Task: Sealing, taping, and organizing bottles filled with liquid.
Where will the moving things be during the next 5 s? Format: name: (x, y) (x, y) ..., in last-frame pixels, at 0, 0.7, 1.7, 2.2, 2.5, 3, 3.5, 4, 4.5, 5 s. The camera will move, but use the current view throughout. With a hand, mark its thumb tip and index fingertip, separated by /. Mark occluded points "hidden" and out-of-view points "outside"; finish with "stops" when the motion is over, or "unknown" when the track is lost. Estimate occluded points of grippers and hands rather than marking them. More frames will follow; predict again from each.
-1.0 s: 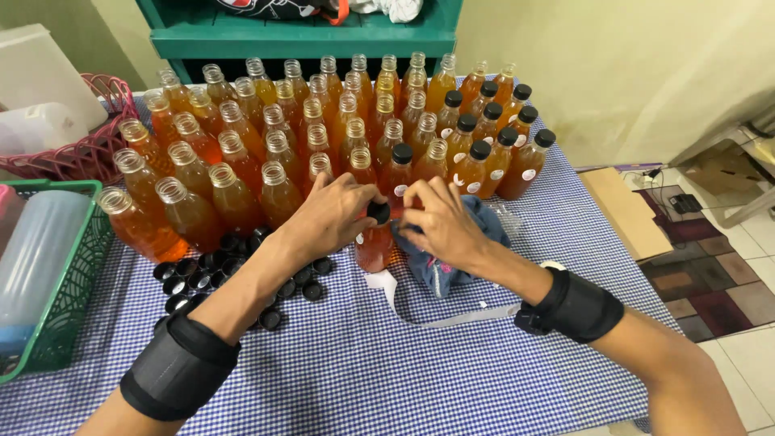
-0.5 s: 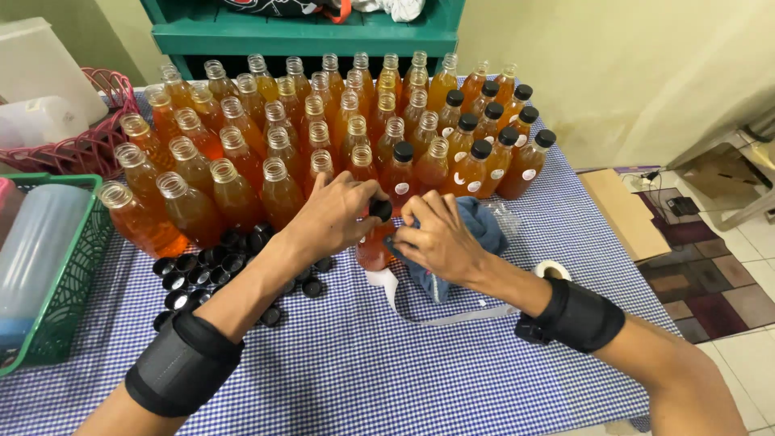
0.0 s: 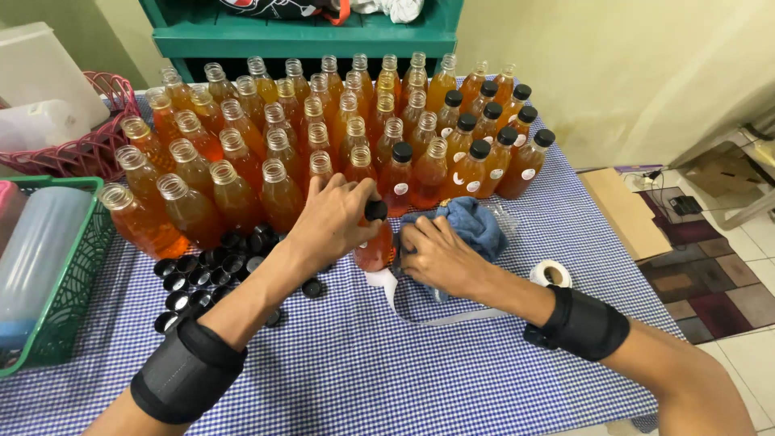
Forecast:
black-capped labeled bottle of amber liquid: (375, 240) (373, 249) (426, 104) (469, 29) (460, 45) (453, 72) (444, 81) (448, 86) stops
left hand: (377, 228)/(373, 202) (374, 247)/(353, 212) (423, 86)/(412, 56) (465, 5)/outside (460, 18)/outside (441, 32)/(441, 34) (429, 66)/(425, 61) (424, 83)/(425, 76) (421, 74)/(423, 66) (417, 82)/(412, 67)
right hand: (412, 271)/(418, 268) (386, 242)/(383, 211) (447, 88)/(455, 45) unknown

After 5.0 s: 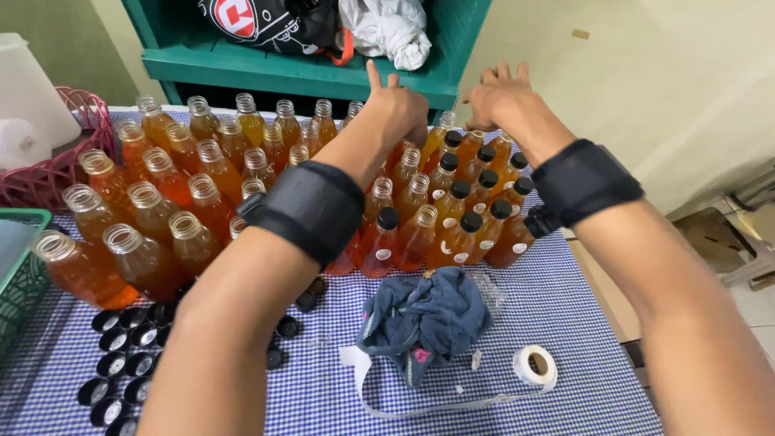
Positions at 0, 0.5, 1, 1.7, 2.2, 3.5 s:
uncapped bottle of amber liquid: (418, 239) (418, 239) (415, 245) (425, 254) (339, 314) (339, 311)
left hand: (411, 144)/(408, 127) (408, 213)/(405, 193) (412, 222)/(405, 208) (414, 256)/(410, 219) (324, 317)/(319, 289) (383, 382)/(389, 357)
right hand: (469, 133)/(464, 105) (456, 239)/(451, 205) (439, 235)/(440, 210) (442, 260)/(452, 221) (345, 326)/(347, 287) (482, 365)/(473, 329)

